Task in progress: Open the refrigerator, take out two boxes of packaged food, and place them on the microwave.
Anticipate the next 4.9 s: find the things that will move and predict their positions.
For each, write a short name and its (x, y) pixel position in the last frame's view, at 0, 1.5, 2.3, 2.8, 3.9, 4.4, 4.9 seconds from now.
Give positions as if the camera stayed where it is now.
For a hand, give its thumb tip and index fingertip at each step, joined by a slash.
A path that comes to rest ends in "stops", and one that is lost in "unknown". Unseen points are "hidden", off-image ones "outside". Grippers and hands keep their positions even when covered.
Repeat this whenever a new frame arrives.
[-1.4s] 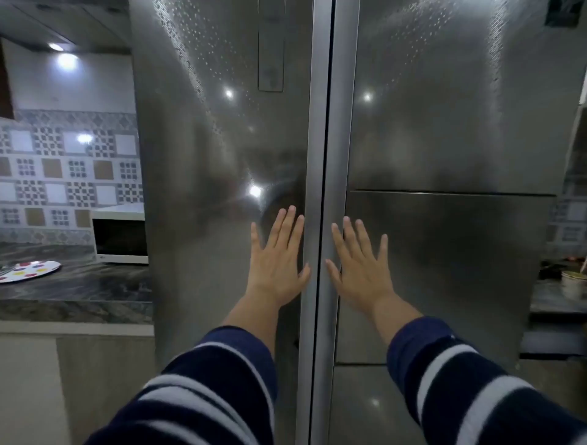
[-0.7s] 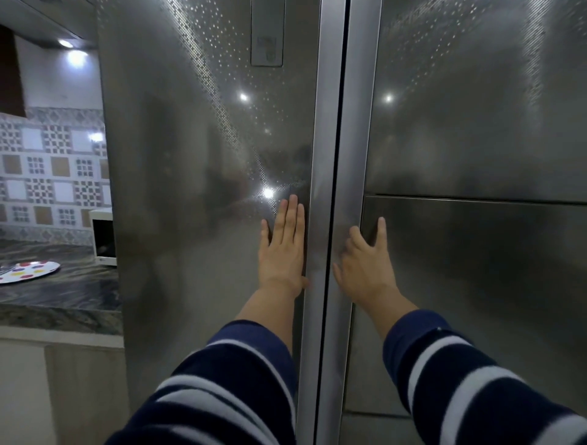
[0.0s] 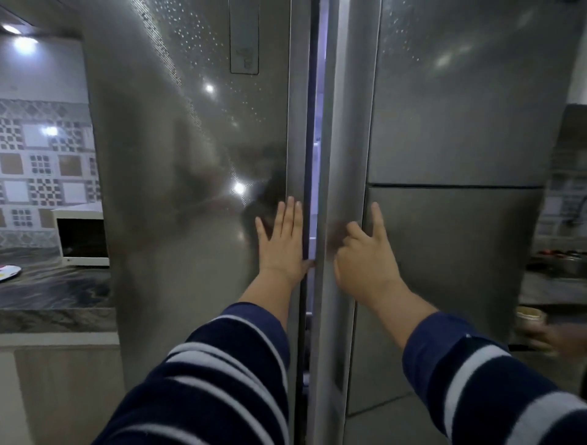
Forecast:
steel refrigerator door with bottle racks: (440, 220) outside outside outside stops
left hand: (315, 261)/(293, 201) outside outside (537, 313)/(531, 247) (340, 217)/(326, 219) (347, 227)/(327, 220) (348, 226)/(332, 215)
right hand: (338, 260)/(352, 262) outside outside outside (377, 222)/(386, 220) (362, 231)/(369, 231) (367, 232)/(368, 219)

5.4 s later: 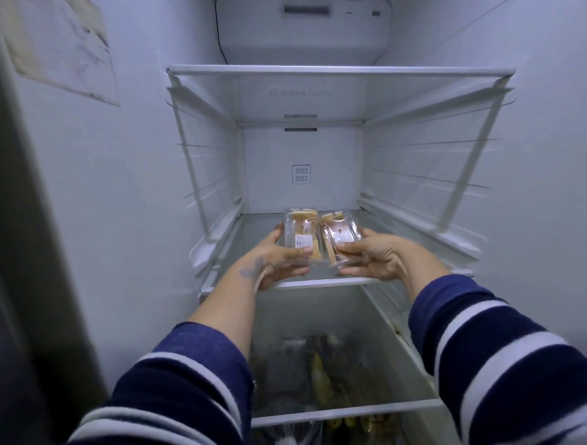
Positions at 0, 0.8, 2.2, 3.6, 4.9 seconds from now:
clear plastic box of bread: (302, 235) (312, 365) hidden outside outside
clear plastic box of bread: (342, 238) (406, 388) hidden outside outside
left hand: (314, 257)/(288, 227) (327, 422)/(281, 312) unknown
right hand: (334, 251)/(336, 230) (388, 436)/(431, 330) unknown

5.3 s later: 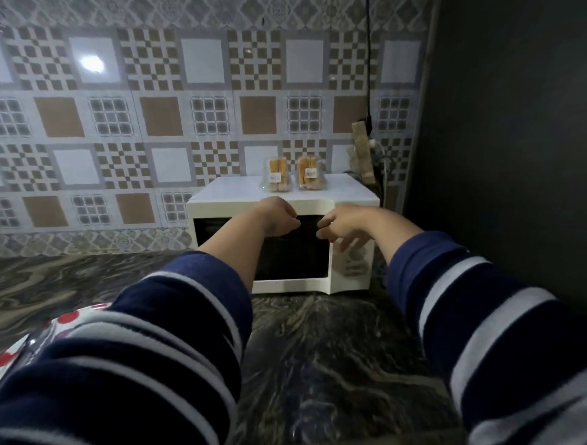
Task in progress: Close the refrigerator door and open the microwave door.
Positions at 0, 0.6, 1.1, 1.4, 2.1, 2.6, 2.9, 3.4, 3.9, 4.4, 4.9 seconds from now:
left hand: (299, 223)/(295, 217) outside unknown
right hand: (317, 235)/(318, 225) outside unknown

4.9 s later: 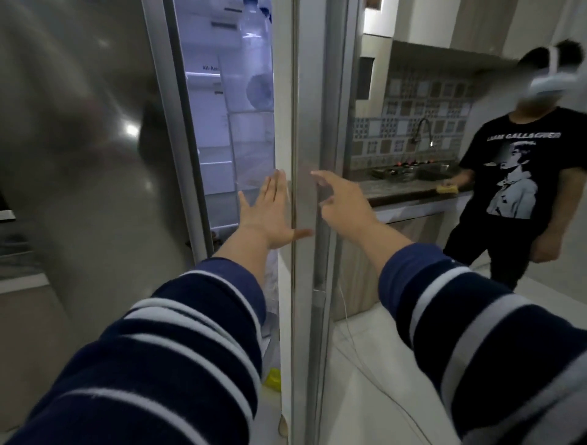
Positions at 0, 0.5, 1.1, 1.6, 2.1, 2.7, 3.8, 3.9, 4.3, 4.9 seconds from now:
steel refrigerator door with bottle racks: (310, 211) (303, 167) (283, 159) (282, 170) (282, 170) (282, 170) hidden hidden hidden hidden
left hand: (314, 230)/(280, 169) (237, 199)/(214, 152) (199, 193)/(173, 149) (197, 196)/(175, 151) (178, 220)/(167, 196) outside outside outside outside outside
right hand: (327, 204)/(313, 170) (244, 185)/(272, 137) (226, 186)/(227, 143) (227, 185)/(226, 144) (204, 225)/(207, 210) outside/(14, 295) outside outside outside (3, 160)/(8, 153)

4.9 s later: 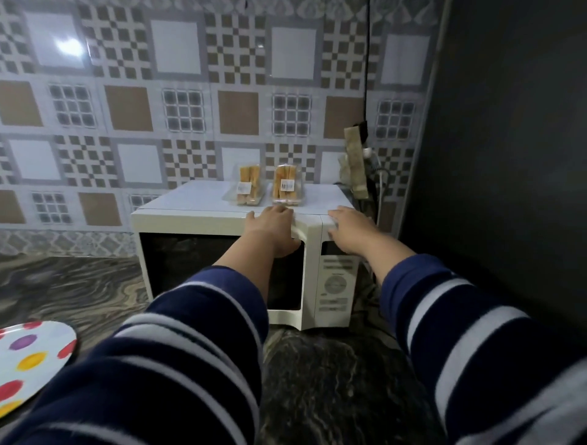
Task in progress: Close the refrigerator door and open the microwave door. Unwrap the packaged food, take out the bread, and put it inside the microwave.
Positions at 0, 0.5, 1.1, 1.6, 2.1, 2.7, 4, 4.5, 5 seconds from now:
white microwave door with dark window: (225, 268) (225, 268) (229, 266) (227, 277) (204, 298) (137, 344) (88, 303) stops
left hand: (299, 240)/(292, 208) (293, 232)/(290, 203) (289, 222)/(289, 199) (266, 254)/(266, 208) (227, 299)/(230, 234) (17, 351)/(72, 275) (243, 195)/(229, 173) (267, 190)/(239, 160) (256, 187)/(235, 191)
right hand: (329, 228)/(328, 210) (330, 221)/(326, 209) (331, 223)/(325, 211) (290, 228)/(299, 227) (250, 274)/(272, 239) outside/(30, 387) (284, 196)/(293, 184) (271, 185)/(299, 167) (270, 190)/(302, 178)

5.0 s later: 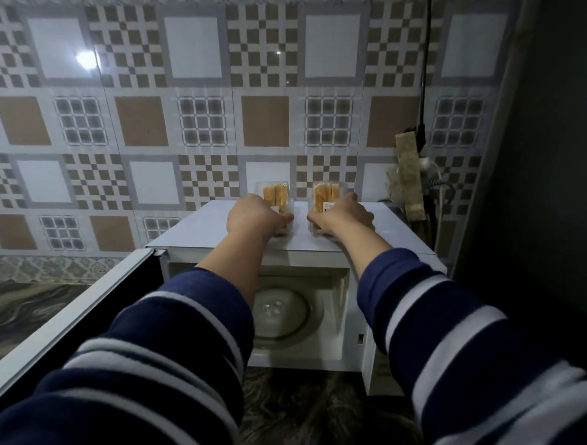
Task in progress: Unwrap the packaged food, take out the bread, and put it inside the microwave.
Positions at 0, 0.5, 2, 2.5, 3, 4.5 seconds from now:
clear plastic box of bread: (274, 206) (264, 219) outside outside outside outside
clear plastic box of bread: (327, 206) (342, 228) outside stops
left hand: (291, 213)/(265, 218) (286, 238)/(244, 220) outside outside outside outside
right hand: (308, 216)/(347, 199) (316, 244)/(367, 224) outside outside outside outside

